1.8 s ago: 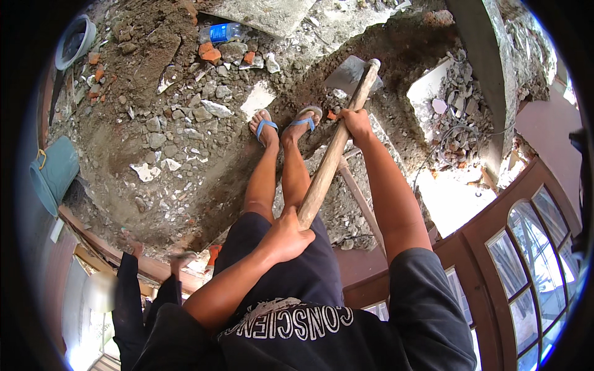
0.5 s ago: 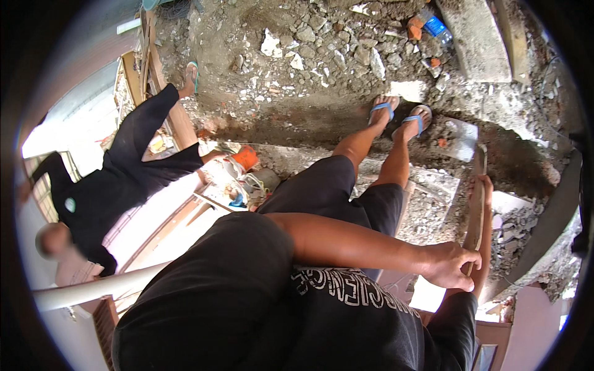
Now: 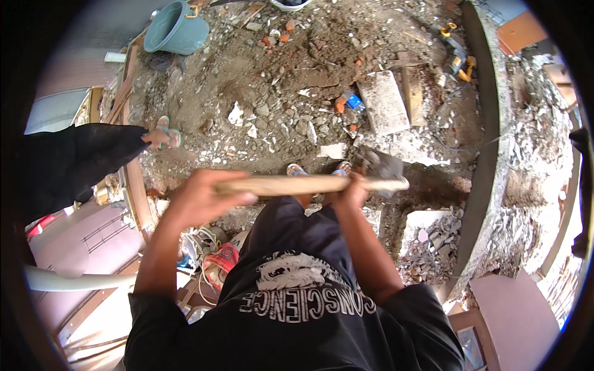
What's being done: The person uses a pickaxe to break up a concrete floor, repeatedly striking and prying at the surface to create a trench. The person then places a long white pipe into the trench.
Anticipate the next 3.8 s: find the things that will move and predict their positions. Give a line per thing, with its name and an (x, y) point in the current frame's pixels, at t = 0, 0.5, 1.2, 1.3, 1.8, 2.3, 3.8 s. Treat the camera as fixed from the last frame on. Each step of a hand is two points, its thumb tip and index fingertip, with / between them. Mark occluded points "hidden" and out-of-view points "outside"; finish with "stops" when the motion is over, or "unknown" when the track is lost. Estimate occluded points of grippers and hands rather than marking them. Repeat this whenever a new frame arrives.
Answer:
wooden-handled hoe: (320, 184) (292, 187) (305, 194) (290, 193) (308, 220) (412, 151) hidden
left hand: (252, 199)/(246, 178) (226, 239)/(220, 224) (265, 271)/(255, 264) (245, 253)/(234, 254) (211, 141)/(217, 146) outside/(272, 17) unknown
right hand: (350, 171)/(352, 170) (337, 138)/(339, 139) (339, 140)/(327, 138) (328, 137)/(318, 140) (396, 245)/(401, 244) (393, 254)/(396, 251) unknown

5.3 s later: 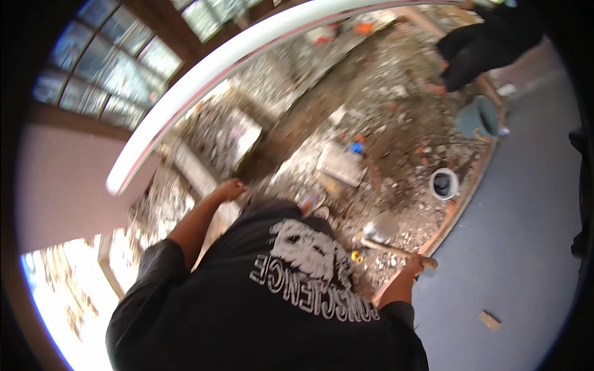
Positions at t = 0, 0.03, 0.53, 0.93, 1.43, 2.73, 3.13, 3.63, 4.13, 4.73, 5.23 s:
wooden-handled hoe: (390, 249) (387, 249) (387, 243) (346, 220) hidden hidden hidden hidden hidden hidden hidden
long white pipe: (260, 39) (260, 39) (260, 39) (260, 39) (260, 39) (261, 142) (285, 122) (294, 123) (275, 163) (284, 163) (286, 165)
left hand: (246, 190)/(241, 189) (241, 199)/(236, 197) (239, 243)/(239, 243) (240, 229)/(241, 229) (236, 226)/(237, 227) (211, 228)/(209, 229) (212, 218)/(209, 222) (216, 210)/(213, 216) (210, 210)/(210, 214) stops
right hand: (415, 254)/(415, 259) (415, 254)/(415, 259) (424, 240)/(425, 244) (321, 177)/(322, 165) (298, 159)/(295, 143) (276, 161)/(266, 158) (287, 147)/(276, 142) (294, 139)/(284, 134) (287, 148)/(274, 142) (293, 143)/(283, 137) (286, 150)/(276, 147)

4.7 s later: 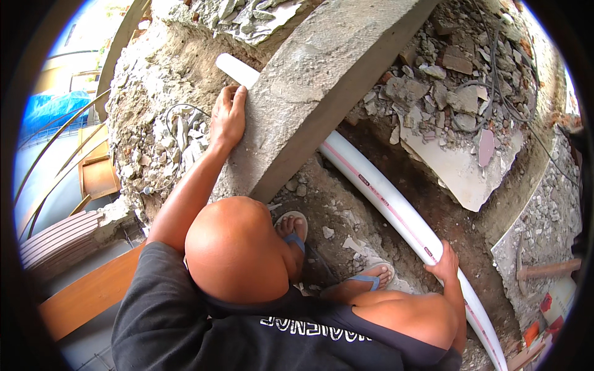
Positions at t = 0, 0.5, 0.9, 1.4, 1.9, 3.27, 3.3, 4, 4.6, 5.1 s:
long white pipe: (394, 206) (390, 203) (393, 204) (384, 195) (384, 195) (384, 195) (384, 195) (253, 79) (252, 82) (253, 85)
left hand: (243, 88)/(237, 89) (244, 86)/(237, 89) (234, 90)/(237, 94) (131, 339)/(141, 350) (140, 346)/(148, 346) (89, 128)/(90, 140) (89, 128)/(90, 140) (124, 89)/(121, 98) (130, 84)/(125, 89) (127, 83)/(122, 87)
right hand: (427, 266)/(442, 240) (416, 255)/(427, 225) (415, 250)/(427, 224) outside (511, 212)/(521, 180) (169, 64)/(177, 69) (173, 64)/(180, 68) (222, 78)/(226, 79) stops

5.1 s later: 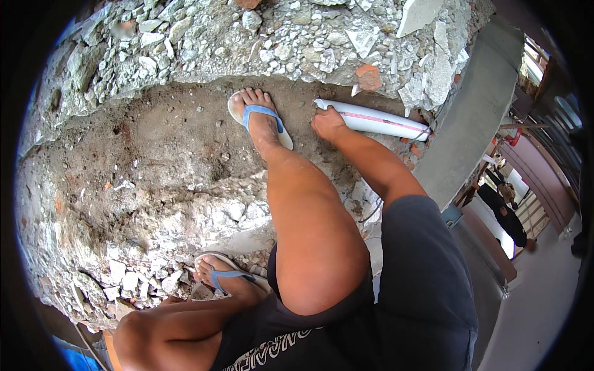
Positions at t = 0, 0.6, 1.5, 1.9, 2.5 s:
long white pipe: (381, 122) (380, 123) (374, 121) (367, 121) (419, 139)
left hand: (176, 310)/(185, 324) (150, 289)/(156, 310) (108, 264)/(120, 277) (117, 260)/(127, 276) (59, 311)/(57, 301)
right hand: (319, 127)/(321, 127) (316, 123)/(319, 124) (301, 124)/(305, 124) (287, 127)/(290, 127) (286, 161)/(284, 159)

